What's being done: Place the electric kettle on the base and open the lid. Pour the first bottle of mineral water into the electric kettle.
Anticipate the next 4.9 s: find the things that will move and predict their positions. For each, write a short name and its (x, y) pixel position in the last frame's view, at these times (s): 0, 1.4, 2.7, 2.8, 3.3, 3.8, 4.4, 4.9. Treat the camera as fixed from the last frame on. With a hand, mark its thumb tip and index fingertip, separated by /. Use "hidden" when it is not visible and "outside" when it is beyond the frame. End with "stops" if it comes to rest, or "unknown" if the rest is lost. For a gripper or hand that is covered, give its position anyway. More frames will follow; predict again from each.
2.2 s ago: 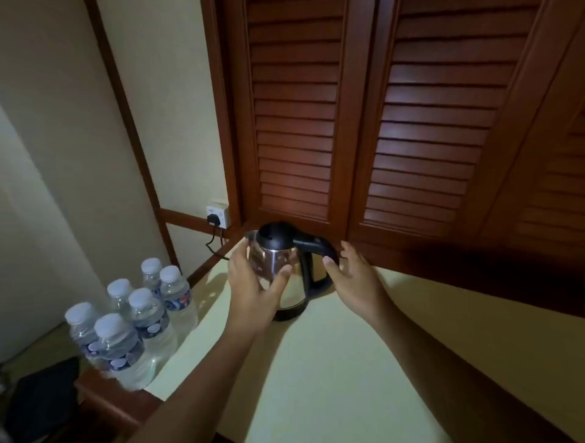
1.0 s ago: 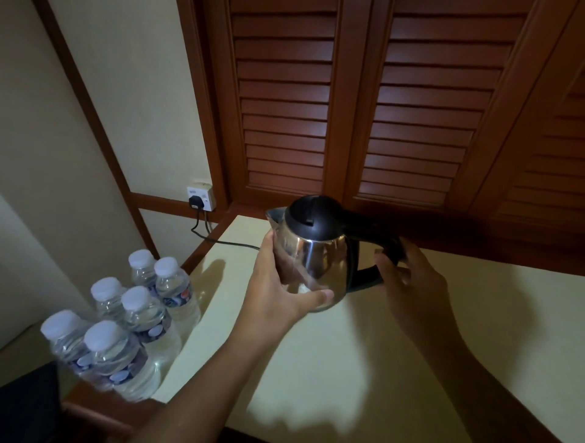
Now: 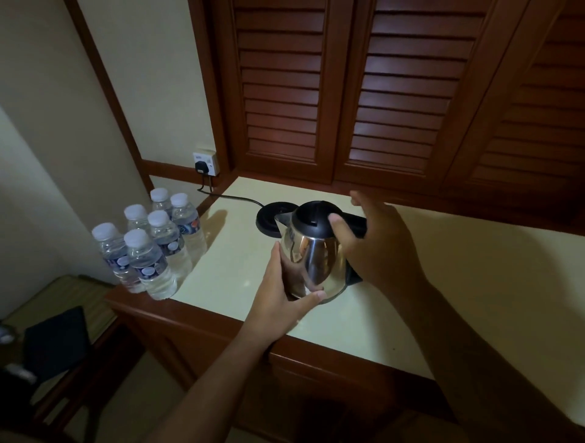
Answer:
small clear water bottle: (151, 267) (151, 267) (151, 267) (151, 267) (153, 274) (256, 292) (321, 306) (313, 302)
white bottle cap: (136, 237) (136, 237) (136, 237) (136, 237) (145, 249) (255, 260) (331, 273) (322, 268)
left hand: (327, 295)/(296, 242) (324, 295)/(288, 248) (112, 290)/(108, 266) (112, 292)/(107, 267) (146, 297)/(120, 269) (272, 315)/(253, 271) (322, 330)/(322, 288) (308, 322)/(314, 278)
right hand: (333, 218)/(349, 195) (347, 286)/(354, 264) (132, 248)/(141, 224) (123, 246)/(140, 221) (128, 261)/(141, 246) (230, 274)/(252, 258) (330, 281)/(316, 263) (309, 278)/(303, 242)

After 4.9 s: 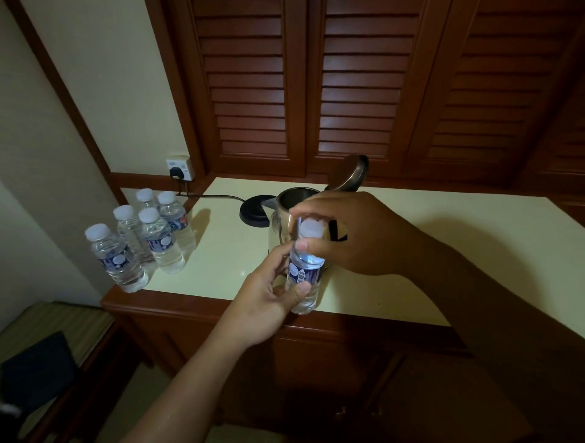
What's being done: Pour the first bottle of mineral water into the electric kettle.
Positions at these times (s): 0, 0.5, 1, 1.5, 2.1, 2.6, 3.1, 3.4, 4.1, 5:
small clear water bottle: (305, 269) (295, 279) (287, 277) (267, 246) (264, 194) (261, 183) (262, 179) (264, 174) (263, 173) (288, 312)
white bottle cap: (311, 228) (350, 263) (336, 277) (337, 276) (337, 276) (337, 276) (337, 276) (337, 276) (337, 276) (329, 300)
left hand: (303, 283)/(304, 244) (295, 292)/(292, 255) (289, 292)/(285, 257) (271, 261)/(266, 224) (261, 203)/(262, 166) (246, 201)/(273, 164) (242, 202)/(274, 165) (244, 200)/(280, 163) (248, 202)/(283, 163) (290, 328)/(292, 297)
right hand: (301, 237)/(291, 209) (348, 264)/(345, 260) (334, 283)/(333, 282) (321, 284)/(355, 253) (321, 284)/(354, 253) (322, 282)/(352, 253) (323, 282)/(353, 253) (323, 281)/(354, 253) (332, 279)/(339, 261) (325, 318)/(327, 292)

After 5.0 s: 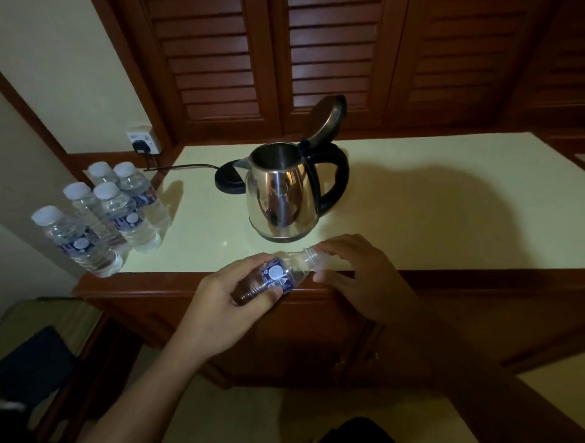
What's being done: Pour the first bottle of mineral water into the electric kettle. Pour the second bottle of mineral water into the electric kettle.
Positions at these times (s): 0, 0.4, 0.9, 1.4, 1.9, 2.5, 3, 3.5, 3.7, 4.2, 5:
small clear water bottle: (276, 276) (279, 284) (278, 292) (314, 282) (404, 235) (532, 161) (539, 139) (510, 126) (515, 127) (515, 123) (528, 124)
white bottle cap: (316, 258) (325, 269) (332, 270) (377, 250) (527, 168) outside outside (563, 79) (568, 82) (571, 79) outside
left hand: (278, 291)/(277, 259) (276, 298)/(284, 266) (279, 279)/(298, 294) (326, 261)/(354, 304) (415, 210)/(404, 229) (546, 167)/(537, 140) (571, 150)/(562, 132) (540, 132)/(525, 120) (541, 132)/(529, 121) (539, 133)/(529, 126) (466, 161)/(478, 138)
right hand: (314, 276)/(314, 250) (327, 280)/(320, 252) (332, 285)/(326, 253) (368, 249)/(374, 246) (453, 187)/(464, 230) outside outside (548, 147)/(542, 147) (546, 147)/(543, 144) (549, 144)/(545, 140) (502, 162)/(487, 152)

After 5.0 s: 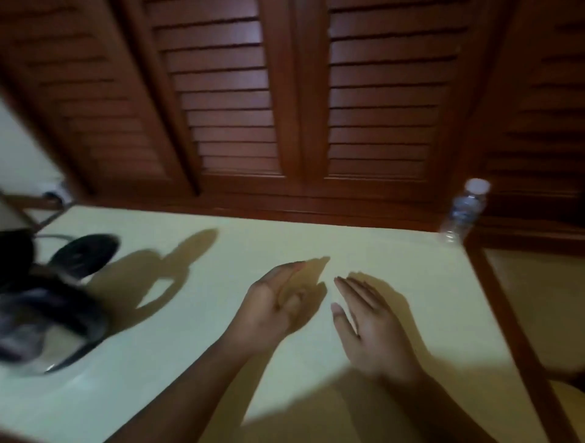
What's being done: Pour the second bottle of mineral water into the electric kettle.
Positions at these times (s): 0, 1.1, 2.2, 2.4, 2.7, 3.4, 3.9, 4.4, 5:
white bottle cap: hidden outside outside outside outside outside outside outside (51, 384)
left hand: (299, 291)/(311, 264) outside outside outside outside outside outside outside outside
right hand: (335, 306)/(336, 279) outside outside outside outside outside outside outside (44, 401)/(83, 374)

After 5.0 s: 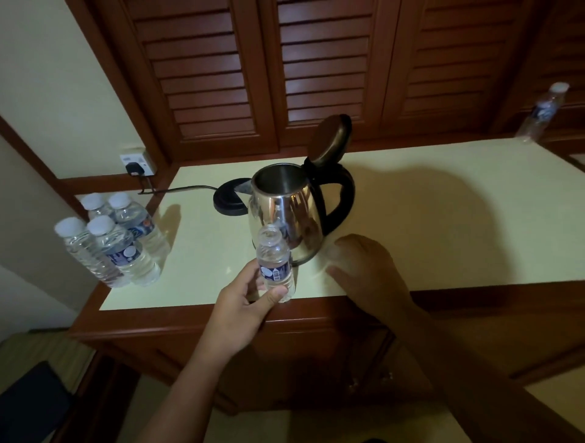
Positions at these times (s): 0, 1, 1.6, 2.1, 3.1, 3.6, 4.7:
small clear water bottle: (275, 265) (224, 180) (241, 157) (245, 152) (250, 252) (285, 300) (277, 305)
white bottle cap: (331, 255) (334, 251) (334, 251) (334, 251) (334, 252) (321, 270) (335, 266)
left hand: (281, 291)/(279, 265) (213, 197)/(208, 160) (207, 190)/(231, 136) (208, 184)/(239, 130) (268, 266)/(252, 244) (283, 323)/(282, 285) (273, 288)/(309, 311)
right hand: (331, 267)/(335, 254) (323, 268)/(350, 232) (324, 266)/(351, 230) (324, 266)/(349, 234) (327, 256)/(332, 244) (322, 287)/(319, 263) (337, 271)/(314, 240)

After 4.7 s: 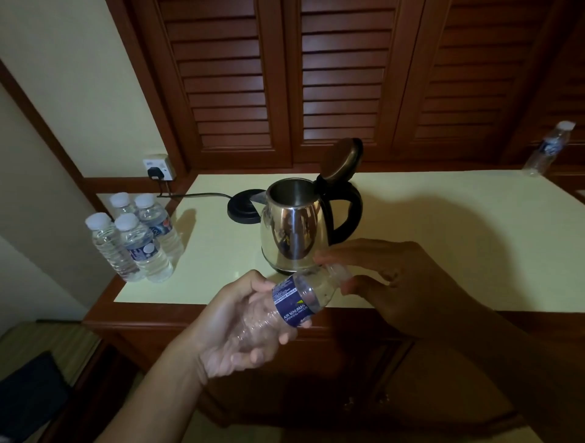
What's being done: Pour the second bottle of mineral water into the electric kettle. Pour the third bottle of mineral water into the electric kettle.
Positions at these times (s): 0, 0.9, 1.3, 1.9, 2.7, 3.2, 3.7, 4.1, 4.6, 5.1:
small clear water bottle: (283, 306) (340, 268) (397, 244) (545, 186) (532, 149) (529, 151) (533, 149) (533, 149) hidden hidden
white bottle cap: (339, 275) (362, 234) (425, 211) (566, 157) (535, 131) (536, 131) (547, 127) (547, 127) hidden hidden
left hand: (280, 291)/(311, 317) (342, 283)/(334, 250) (399, 281)/(385, 237) (541, 210)/(529, 191) (537, 164)/(520, 153) (529, 168)/(515, 160) (538, 166)/(509, 157) (444, 212)/(461, 189) (346, 288)/(343, 263) (192, 311)/(185, 290)
right hand: (341, 280)/(321, 250) (356, 221)/(372, 256) (419, 209)/(416, 202) (567, 174)/(568, 158) (550, 183)/(546, 180) (543, 187)/(533, 184) (534, 188)/(524, 191) (469, 212)/(458, 206) (372, 282)/(354, 270) (228, 306)/(226, 284)

